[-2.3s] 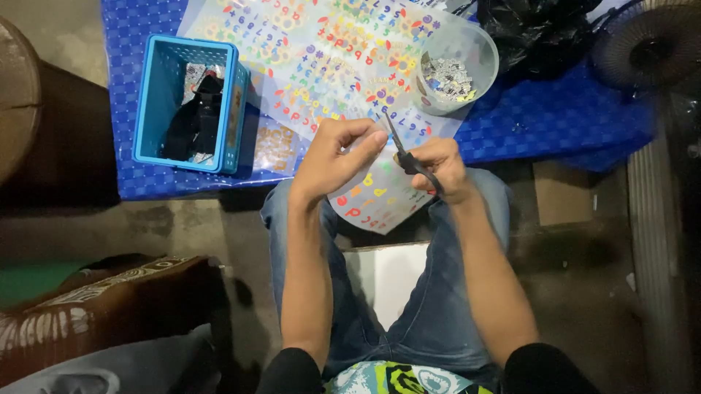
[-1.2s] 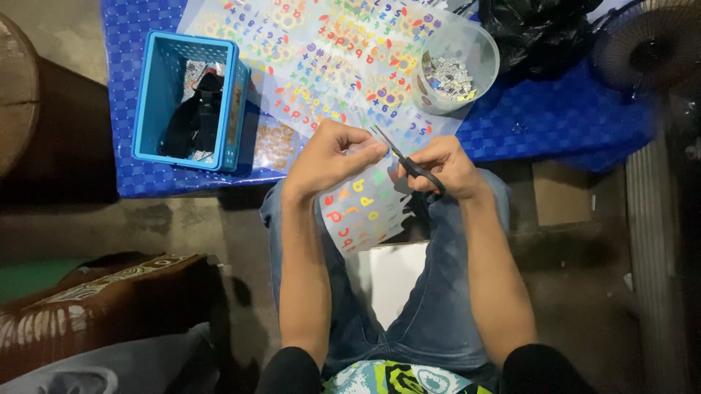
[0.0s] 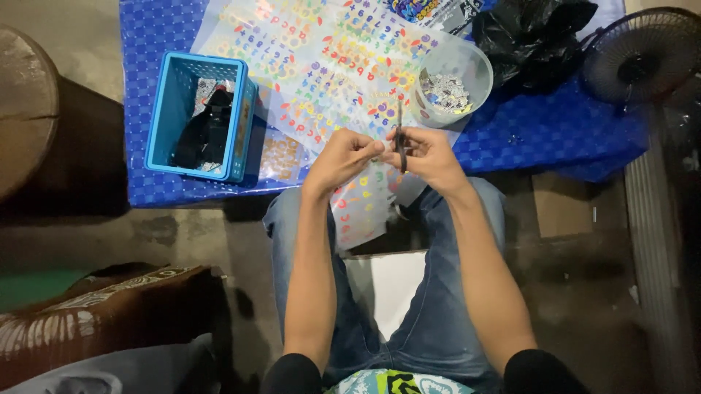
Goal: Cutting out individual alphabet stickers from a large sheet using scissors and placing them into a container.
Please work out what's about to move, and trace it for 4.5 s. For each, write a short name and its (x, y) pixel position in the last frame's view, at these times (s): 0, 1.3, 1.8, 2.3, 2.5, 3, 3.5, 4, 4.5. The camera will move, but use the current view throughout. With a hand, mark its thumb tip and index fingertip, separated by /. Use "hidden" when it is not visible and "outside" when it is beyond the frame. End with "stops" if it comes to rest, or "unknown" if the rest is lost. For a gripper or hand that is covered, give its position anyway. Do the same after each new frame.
black-handled scissors: (400, 138) (454, 120) (405, 150) (411, 148) stops
small alphabet sticker sheet: (361, 201) (367, 84) (363, 90) (355, 94) stops
left hand: (387, 144)/(370, 164) (408, 118)/(408, 126) (398, 106)/(399, 119) (400, 109)/(401, 123) (402, 110)/(402, 121) stops
right hand: (381, 157)/(384, 140) (419, 119)/(431, 115) (383, 163)/(389, 152) (389, 162)/(399, 164) (392, 162)/(400, 163) (395, 161)/(403, 172) (391, 164)/(406, 176) stops

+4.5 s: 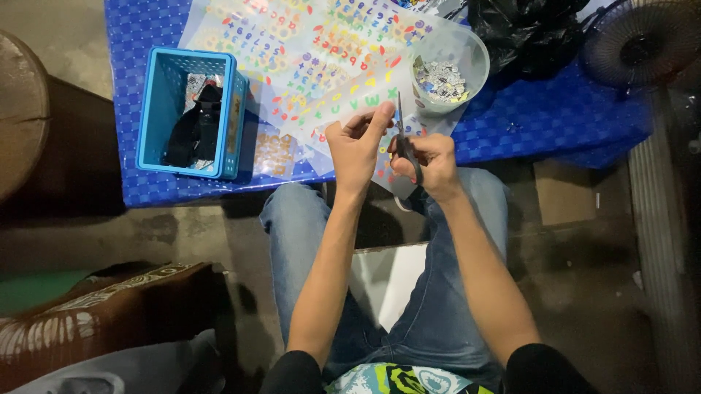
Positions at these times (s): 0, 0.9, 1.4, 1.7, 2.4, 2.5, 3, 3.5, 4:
black-handled scissors: (403, 139) (402, 136) (401, 135) (399, 134) (390, 142) stops
small alphabet sticker sheet: (341, 94) (341, 96) (342, 93) (338, 93) (338, 106) (335, 108) (341, 104) (335, 111) (336, 109)
left hand: (393, 104)/(393, 112) (395, 108)/(394, 114) (393, 105)/(392, 116) (391, 104)/(389, 117) (374, 112)/(372, 123) (374, 112)/(372, 126) (381, 109)/(379, 125) (376, 113)/(377, 126) (376, 115)/(377, 123)
right hand: (384, 160)/(401, 173) (384, 157)/(398, 173) (385, 153)/(396, 173) (383, 152)/(396, 172) (374, 156)/(388, 171) (370, 158)/(384, 174) (368, 153)/(386, 173) (370, 154)/(384, 168) (374, 156)/(377, 156)

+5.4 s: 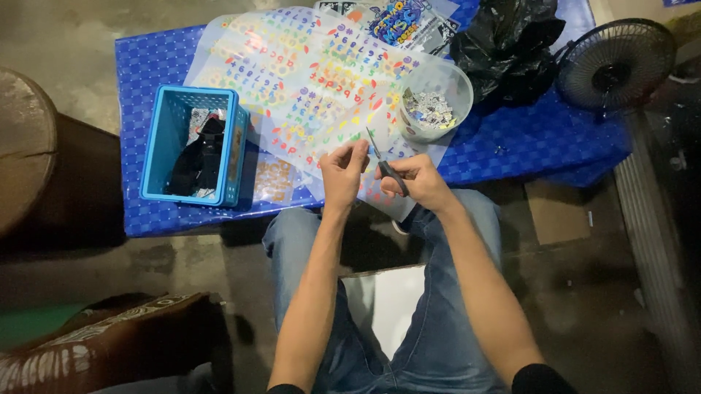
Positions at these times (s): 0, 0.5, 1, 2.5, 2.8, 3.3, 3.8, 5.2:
black-handled scissors: (383, 165) (385, 169) (388, 166) (389, 164) (391, 165) (400, 175) (397, 170) (394, 183)
small alphabet sticker sheet: (348, 129) (353, 129) (362, 125) (378, 128) (384, 138) (399, 151) (392, 148) (374, 172)
left hand: (368, 140)/(371, 158) (368, 146)/(368, 156) (369, 142)/(374, 157) (376, 147)/(380, 150) (376, 151)/(379, 157) (381, 163)/(380, 174) (378, 153)/(380, 164) (341, 141)/(345, 154)
right hand: (374, 182)/(380, 191) (377, 188)/(380, 189) (381, 185)/(380, 178) (377, 184)/(386, 186) (381, 185)/(385, 184) (401, 196)/(401, 190) (392, 191)/(392, 183) (397, 206)/(393, 196)

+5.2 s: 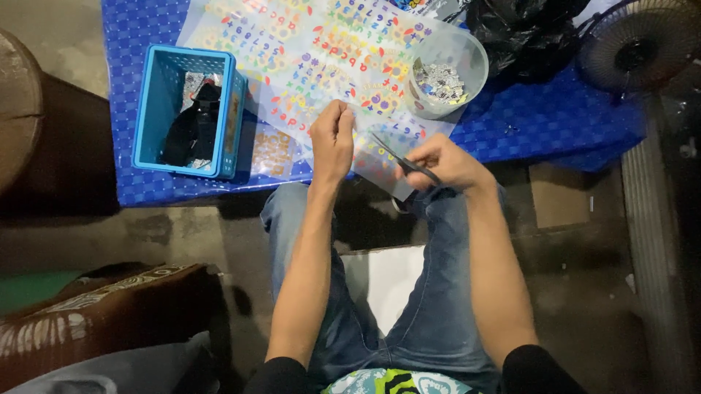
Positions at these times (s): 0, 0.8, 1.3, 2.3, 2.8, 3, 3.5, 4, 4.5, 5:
black-handled scissors: (402, 161) (401, 119) (390, 156) (380, 148) (382, 142) (385, 140) stops
small alphabet sticker sheet: (381, 148) (371, 98) (371, 117) (367, 106) (373, 107) (390, 106) stops
left hand: (348, 114)/(352, 128) (367, 115)/(382, 121) (353, 109)/(364, 121) (347, 108)/(356, 116) (361, 112)/(370, 120) (371, 114)/(377, 119) stops
right hand: (404, 185)/(400, 174) (379, 126)/(386, 117) (380, 178)/(380, 168) (368, 166)/(373, 163) (366, 162)/(376, 168) (371, 161)/(384, 165) (370, 164)/(384, 164) (375, 159)/(381, 157) stops

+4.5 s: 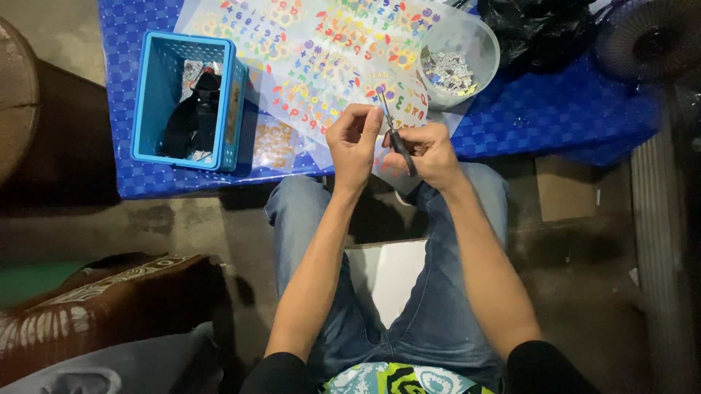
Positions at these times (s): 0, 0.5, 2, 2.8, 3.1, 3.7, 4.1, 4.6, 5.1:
black-handled scissors: (394, 135) (395, 134) (402, 136) (409, 140) (416, 125) (432, 103) (443, 86) (419, 97) (419, 101)
small alphabet sticker sheet: (394, 101) (396, 101) (399, 122) (395, 144) (398, 158) (404, 157) (398, 133) (385, 109) (394, 145)
left hand: (378, 108)/(383, 115) (378, 107)/(384, 112) (386, 113)/(388, 120) (392, 117)/(395, 124) (394, 117)/(397, 123) (401, 119)/(405, 125) (376, 98)/(382, 109) (370, 112)/(384, 111) (389, 117)/(387, 111)
right hand: (380, 155)/(391, 154) (381, 156)/(389, 152) (389, 161)/(393, 151) (394, 164)/(399, 151) (403, 149)/(408, 141) (400, 124)/(410, 104) (409, 102)/(421, 88) (386, 109)/(397, 94) (391, 110)/(401, 99)

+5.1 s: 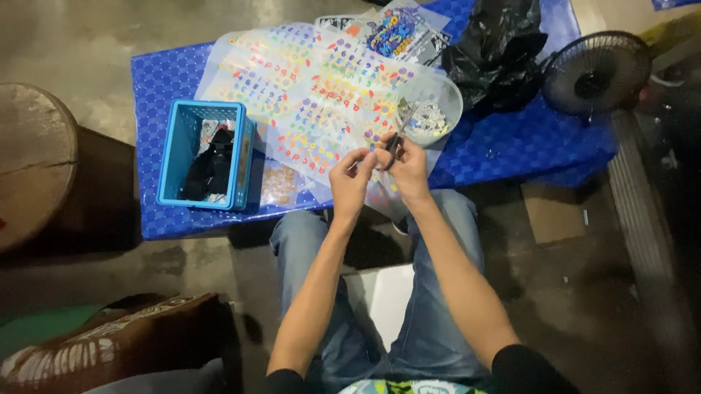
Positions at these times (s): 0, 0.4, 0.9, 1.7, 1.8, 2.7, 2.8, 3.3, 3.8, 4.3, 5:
black-handled scissors: (396, 140) (398, 139) (397, 142) (397, 143) (389, 148) (371, 172) (372, 172) (375, 174) stops
small alphabet sticker sheet: (379, 177) (381, 179) (382, 177) (376, 169) (369, 144) (357, 155) (357, 156) (360, 162) (364, 167) (366, 172) (366, 176)
left hand: (373, 154)/(371, 150) (373, 157)/(372, 153) (370, 156)/(372, 156) (367, 149)/(373, 150) (361, 146)/(366, 145) (351, 149)/(356, 150) (351, 149)/(358, 152) (355, 150)/(360, 153) (358, 151)/(362, 153) stops
right hand: (374, 149)/(382, 139) (373, 149)/(381, 139) (371, 152)/(380, 142) (377, 156)/(384, 143) (368, 162)/(375, 159) (366, 190)/(365, 175) stops

